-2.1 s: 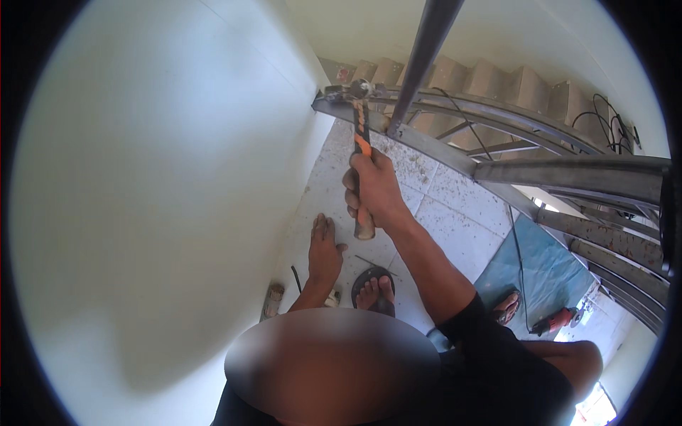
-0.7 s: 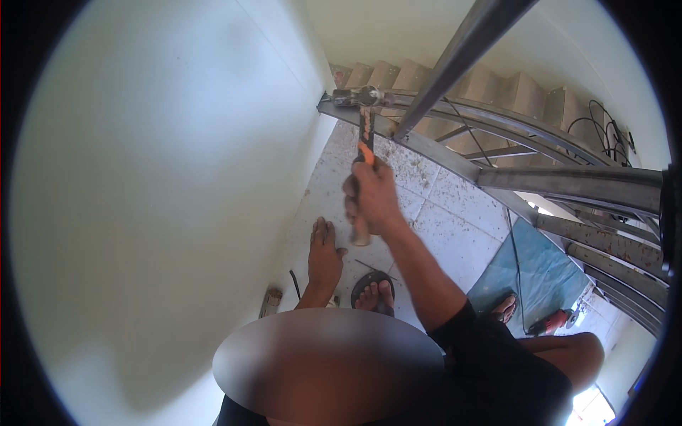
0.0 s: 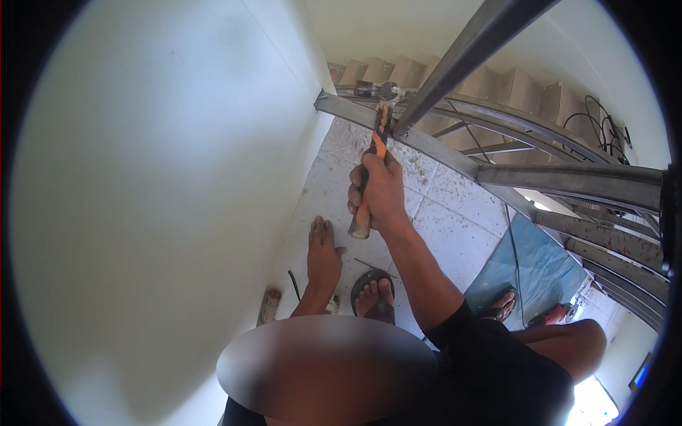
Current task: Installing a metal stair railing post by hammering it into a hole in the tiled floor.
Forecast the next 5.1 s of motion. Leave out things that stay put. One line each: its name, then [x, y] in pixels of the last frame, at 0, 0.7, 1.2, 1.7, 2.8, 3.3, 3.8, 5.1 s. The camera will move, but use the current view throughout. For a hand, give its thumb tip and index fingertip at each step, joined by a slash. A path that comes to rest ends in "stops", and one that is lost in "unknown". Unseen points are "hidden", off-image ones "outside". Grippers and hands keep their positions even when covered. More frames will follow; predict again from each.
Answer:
hammer with orange and black handle: [378, 145] [364, 145] [366, 151] [361, 147] [368, 148] [362, 148] stops
right hand: [367, 157]/[366, 162] [358, 158]/[357, 163] [357, 162]/[357, 170] [357, 158]/[357, 162] [358, 159]/[358, 164] [355, 162]/[354, 165] [351, 163]/[352, 168] [350, 159]/[348, 161]

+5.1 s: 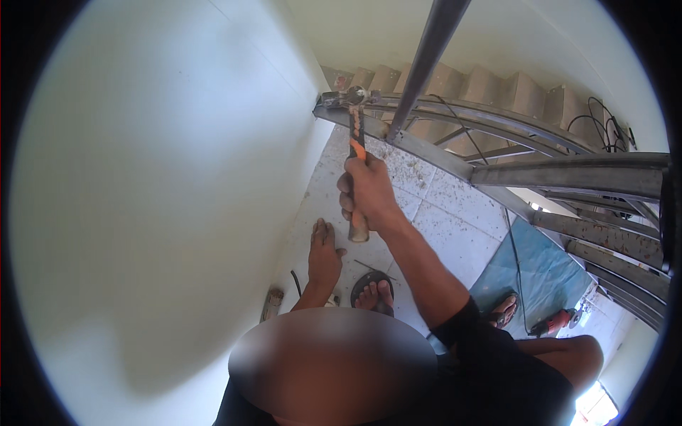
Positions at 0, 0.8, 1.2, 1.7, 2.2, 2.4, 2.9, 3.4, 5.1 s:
hammer with orange and black handle: [357, 149] [353, 154] [371, 149] [372, 151] [361, 158] [354, 153] [349, 153] [349, 159] [344, 160]
right hand: [346, 162]/[345, 165] [342, 167]/[341, 170] [348, 162]/[347, 167] [354, 163]/[353, 167] [347, 166]/[346, 170] [342, 163]/[341, 170] [343, 163]/[343, 168] [339, 168]/[335, 171] [336, 172]/[332, 177]

